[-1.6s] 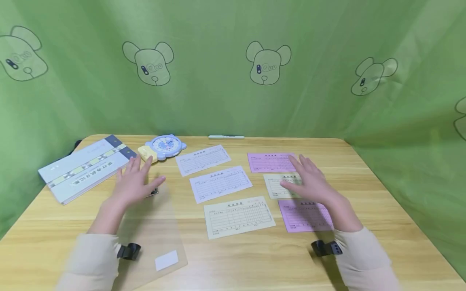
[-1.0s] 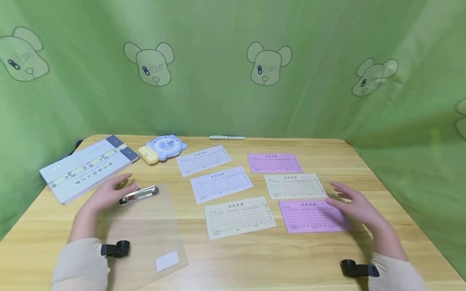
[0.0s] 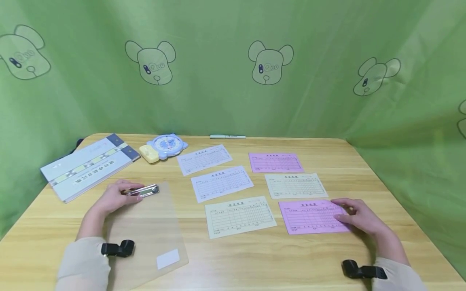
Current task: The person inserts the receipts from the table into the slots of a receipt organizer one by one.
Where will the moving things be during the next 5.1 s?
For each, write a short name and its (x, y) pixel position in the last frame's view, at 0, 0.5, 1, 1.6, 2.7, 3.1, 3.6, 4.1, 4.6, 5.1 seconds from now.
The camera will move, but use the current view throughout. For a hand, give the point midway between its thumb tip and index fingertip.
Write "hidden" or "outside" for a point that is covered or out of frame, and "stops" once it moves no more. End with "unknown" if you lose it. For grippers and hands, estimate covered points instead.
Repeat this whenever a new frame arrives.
transparent clipboard with metal clip: (149, 232) (149, 230) (150, 230) (154, 227) (160, 221) stops
pink receipt: (314, 217) (316, 214) (320, 216) (322, 201) (209, 190) (174, 202) (155, 205) (149, 205) stops
right hand: (343, 207) (345, 203) (350, 209) (355, 199) (247, 176) (214, 182) (194, 187) (187, 187) stops

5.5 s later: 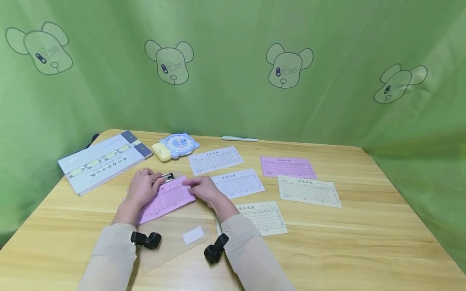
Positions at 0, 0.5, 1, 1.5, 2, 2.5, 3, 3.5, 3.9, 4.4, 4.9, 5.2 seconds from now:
pink receipt: (162, 200) (175, 193) (184, 188) (165, 195) (160, 196) stops
right hand: (198, 186) (213, 178) (221, 176) (203, 180) (198, 181) (196, 181) (195, 180) (200, 179) (218, 171) (263, 176) (284, 197) (283, 206)

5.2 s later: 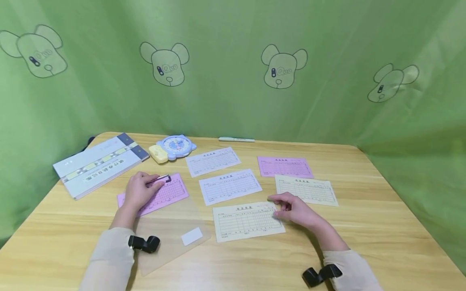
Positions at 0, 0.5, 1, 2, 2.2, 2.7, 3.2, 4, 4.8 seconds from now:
pale yellow receipt: (248, 221) (248, 219) (248, 225) (256, 210) (259, 207) (231, 192) (197, 195) (169, 203) (160, 205)
right hand: (281, 206) (279, 211) (279, 209) (290, 199) (293, 194) (268, 179) (231, 182) (207, 191) (199, 194)

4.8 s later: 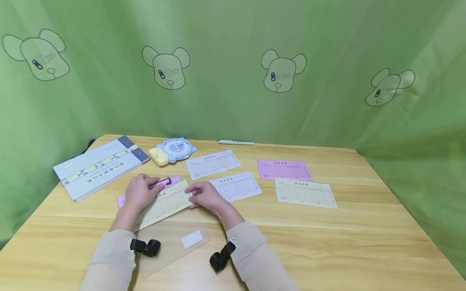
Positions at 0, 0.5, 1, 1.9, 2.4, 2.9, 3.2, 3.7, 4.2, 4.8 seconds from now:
pale yellow receipt: (160, 207) (155, 206) (155, 205) (154, 203) (154, 201) stops
right hand: (199, 196) (195, 195) (194, 195) (193, 193) (193, 191) (192, 188) (192, 188) (195, 188) (220, 181) (286, 174)

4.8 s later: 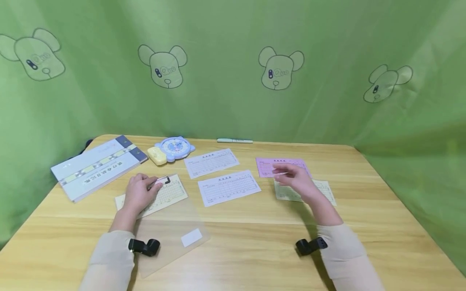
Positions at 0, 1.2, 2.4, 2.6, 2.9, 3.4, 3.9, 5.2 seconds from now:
pale yellow receipt: (297, 194) (303, 190) (306, 191) (305, 190) (306, 189) (300, 184) (280, 180) (194, 196)
right hand: (284, 172) (333, 184) (336, 189) (339, 190) (340, 189) (332, 185) (312, 181) (231, 183)

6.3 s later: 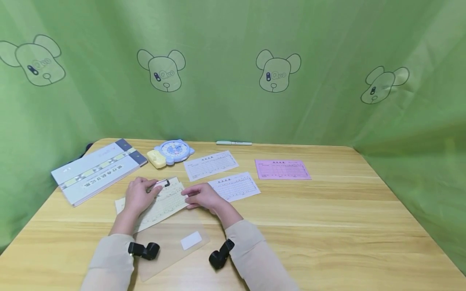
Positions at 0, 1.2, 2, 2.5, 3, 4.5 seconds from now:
pale yellow receipt: (158, 209) (154, 208) (153, 204) (153, 200) stops
right hand: (196, 196) (194, 195) (193, 192) (192, 190) (191, 189) (261, 176)

